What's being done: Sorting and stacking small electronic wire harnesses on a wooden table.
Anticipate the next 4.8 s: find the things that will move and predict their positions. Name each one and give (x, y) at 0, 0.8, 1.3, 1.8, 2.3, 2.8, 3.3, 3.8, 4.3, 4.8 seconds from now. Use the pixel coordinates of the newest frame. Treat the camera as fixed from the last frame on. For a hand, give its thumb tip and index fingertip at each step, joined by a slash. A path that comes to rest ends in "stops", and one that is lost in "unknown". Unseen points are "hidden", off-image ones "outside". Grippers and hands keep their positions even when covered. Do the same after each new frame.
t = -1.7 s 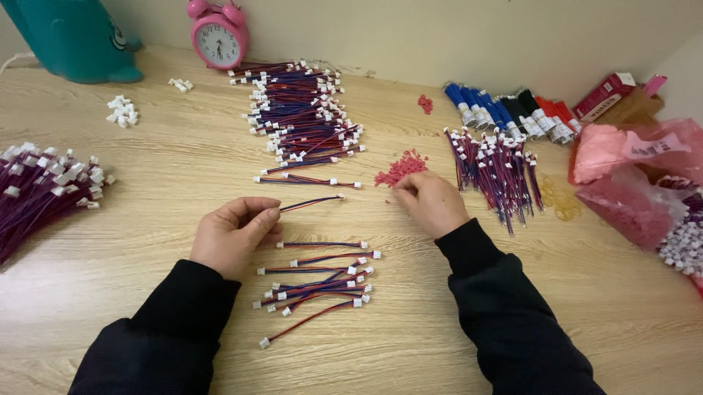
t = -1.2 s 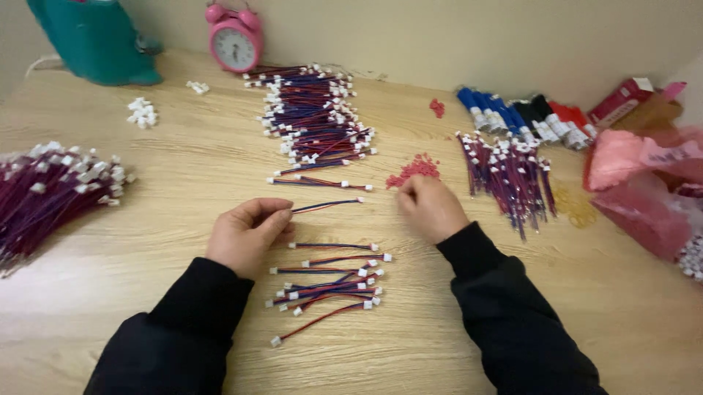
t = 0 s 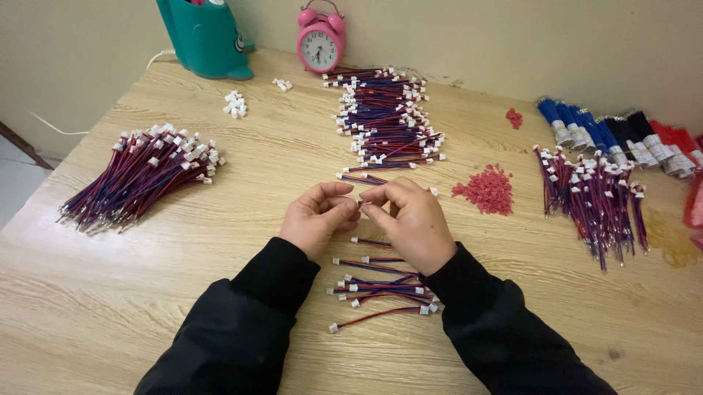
red and blue wire harness with white connectors: (364, 203) (363, 205) (367, 208) (399, 235) (393, 237) stops
red and blue wire harness with white connectors: (365, 181) (365, 181) (365, 181) (365, 181) (365, 181) (369, 208) (354, 175) (368, 191) stops
red and blue wire harness with white connectors: (381, 180) (381, 180) (381, 180) (381, 180) (397, 181) (387, 181) (371, 202) (379, 205) (378, 205) (384, 211)
left hand: (354, 205)/(350, 189) (355, 209)/(349, 189) (360, 213)/(357, 190) (362, 224)/(363, 215) (351, 208)/(351, 194) (345, 190)/(337, 175) (313, 181)/(313, 176) (331, 192)/(329, 177) (322, 181)/(323, 180) (333, 185)/(331, 183)
right hand: (367, 208)/(362, 196) (360, 211)/(359, 203) (370, 215)/(363, 204) (406, 191)/(406, 181) (412, 189)/(418, 187) (410, 188)/(417, 187) (391, 208)/(388, 204) (449, 213)/(438, 214) (465, 195)/(457, 186) (460, 200)/(453, 199)

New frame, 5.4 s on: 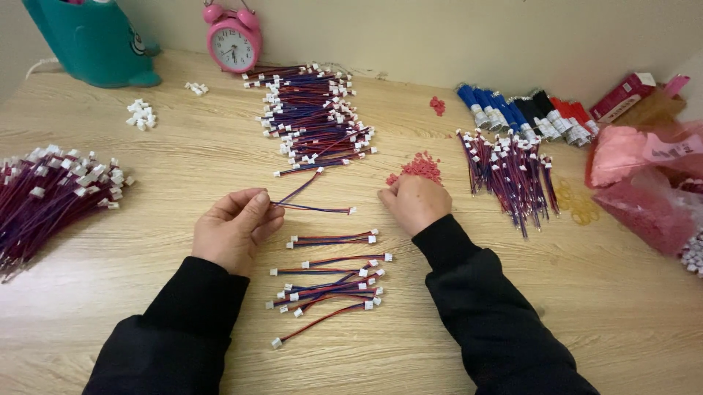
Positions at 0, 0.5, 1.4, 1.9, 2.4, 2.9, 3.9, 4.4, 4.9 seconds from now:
red and blue wire harness with white connectors: (314, 208) (312, 207) (315, 210) (287, 205) (284, 204) (278, 204) (280, 207) (282, 206) (287, 207)
left hand: (263, 195)/(263, 193) (261, 194)/(261, 191) (272, 199)/(273, 197) (268, 195)/(270, 197) (273, 196)/(275, 198) (268, 195)/(266, 194) (274, 202)/(268, 190) (279, 202)/(272, 189) (283, 204)/(272, 183)
right hand: (381, 194)/(390, 200) (389, 182)/(391, 182) (347, 167)/(350, 161) (294, 197)/(290, 191) (290, 211)/(286, 191) (279, 208)/(277, 197) (280, 209)/(273, 204) (288, 211)/(279, 202) (290, 211)/(280, 202)

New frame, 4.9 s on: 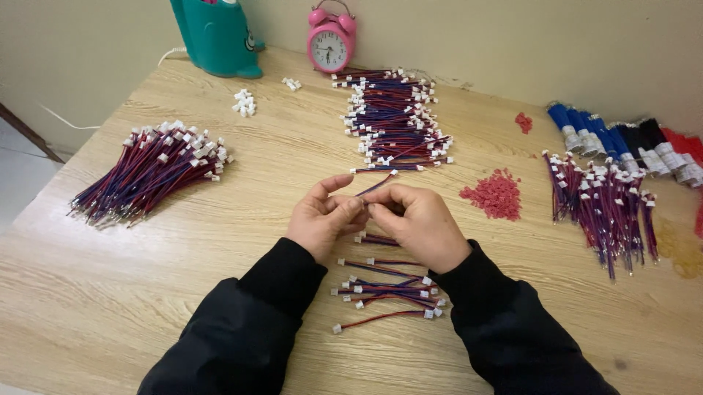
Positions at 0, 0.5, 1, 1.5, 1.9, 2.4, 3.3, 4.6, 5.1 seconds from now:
red and blue wire harness with white connectors: (372, 188) (369, 189) (368, 188) (384, 199) (435, 232) (429, 236) (403, 202) (384, 200) (369, 200)
red and blue wire harness with white connectors: (366, 204) (368, 218) (400, 247) (400, 247) (400, 247) hidden hidden hidden hidden
left hand: (359, 201)/(350, 180) (364, 215)/(356, 186) (331, 201)/(332, 183) (345, 194)/(345, 185) (352, 204)/(351, 202) (379, 233)/(383, 213) (365, 207)/(364, 198) (359, 204)/(356, 194) (357, 199)/(356, 192)
right hand: (369, 208)/(360, 198) (374, 221)/(370, 216) (388, 189)/(391, 182) (410, 202)/(413, 198) (466, 189)/(460, 186) (453, 241)/(456, 230) (482, 201)/(475, 195) (441, 213)/(445, 213) (381, 200)/(379, 184)

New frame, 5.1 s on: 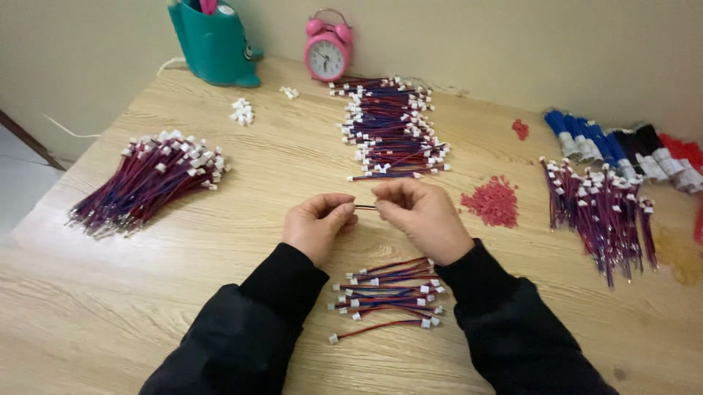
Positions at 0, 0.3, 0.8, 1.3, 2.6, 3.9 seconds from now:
red and blue wire harness with white connectors: (366, 207) (360, 202) (369, 209) (383, 208) (397, 242) (384, 259)
red and blue wire harness with white connectors: (383, 177) (383, 177) (383, 177) (383, 177) (382, 175) (378, 198)
left hand: (354, 206)/(354, 199) (352, 204)/(351, 196) (359, 212)/(351, 193) (358, 212)/(349, 190) (358, 223)/(363, 218) (343, 200)/(344, 195)
right hand: (377, 208)/(376, 191) (365, 210)/(361, 195) (361, 212)/(357, 207) (359, 215)/(363, 209) (401, 179)/(400, 172) (447, 218)/(448, 218)

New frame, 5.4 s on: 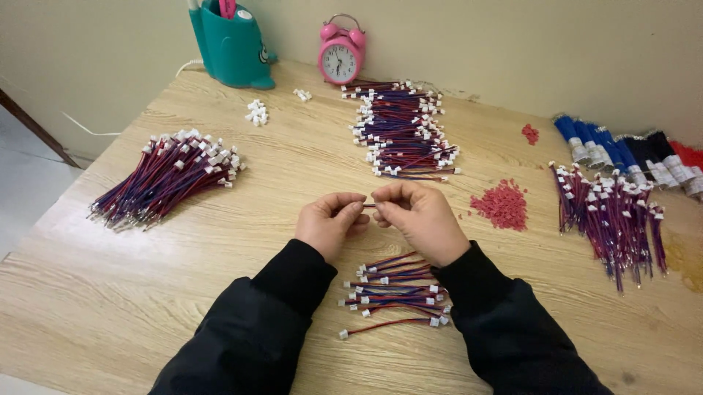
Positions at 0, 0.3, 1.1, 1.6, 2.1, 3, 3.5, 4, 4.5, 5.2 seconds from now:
red and blue wire harness with white connectors: (370, 205) (369, 206) (371, 207) (376, 211) (410, 234) (397, 255) stops
red and blue wire harness with white connectors: hidden hidden hidden hidden hidden (399, 175) (377, 208) (397, 207) stops
left hand: (359, 204)/(362, 198) (360, 205)/(358, 193) (362, 209)/(356, 193) (365, 211)/(361, 192) (375, 225)/(377, 213) (369, 216)/(369, 203) (362, 204)/(364, 200) stops
right hand: (377, 208)/(375, 195) (376, 207)/(373, 196) (367, 210)/(369, 207) (375, 215)/(371, 205) (403, 197)/(397, 190) (401, 178)/(404, 175) (383, 202)/(390, 204) (463, 216)/(465, 213) (466, 209)/(466, 209) (443, 202)/(442, 196)

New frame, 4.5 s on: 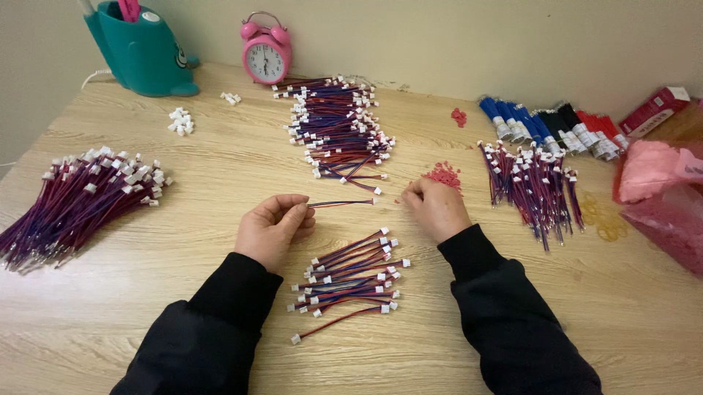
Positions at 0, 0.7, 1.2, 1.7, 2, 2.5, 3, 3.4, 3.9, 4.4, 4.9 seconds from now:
red and blue wire harness with white connectors: (339, 203) (341, 200) (317, 207) (315, 207) (316, 209) (326, 210) (321, 214) (318, 209) (320, 210) (324, 215) (351, 243)
left hand: (305, 207)/(306, 200) (305, 206)/(305, 196) (307, 207)/(307, 199) (309, 208)/(302, 196) (310, 211)/(304, 197) (309, 211)/(301, 195) (314, 215)/(307, 197) (310, 210)/(304, 192) (314, 212)/(309, 196) (320, 215)/(316, 197) (316, 219)/(323, 219)
right hand: (407, 196)/(408, 195) (382, 192)/(381, 185) (323, 207)/(324, 195) (314, 207)/(315, 201) (310, 209)/(311, 204) (311, 212)/(311, 208) (321, 217)/(318, 210) (320, 215)/(314, 203) (316, 214)/(313, 206) (324, 219)/(318, 210) (369, 176)/(369, 168)

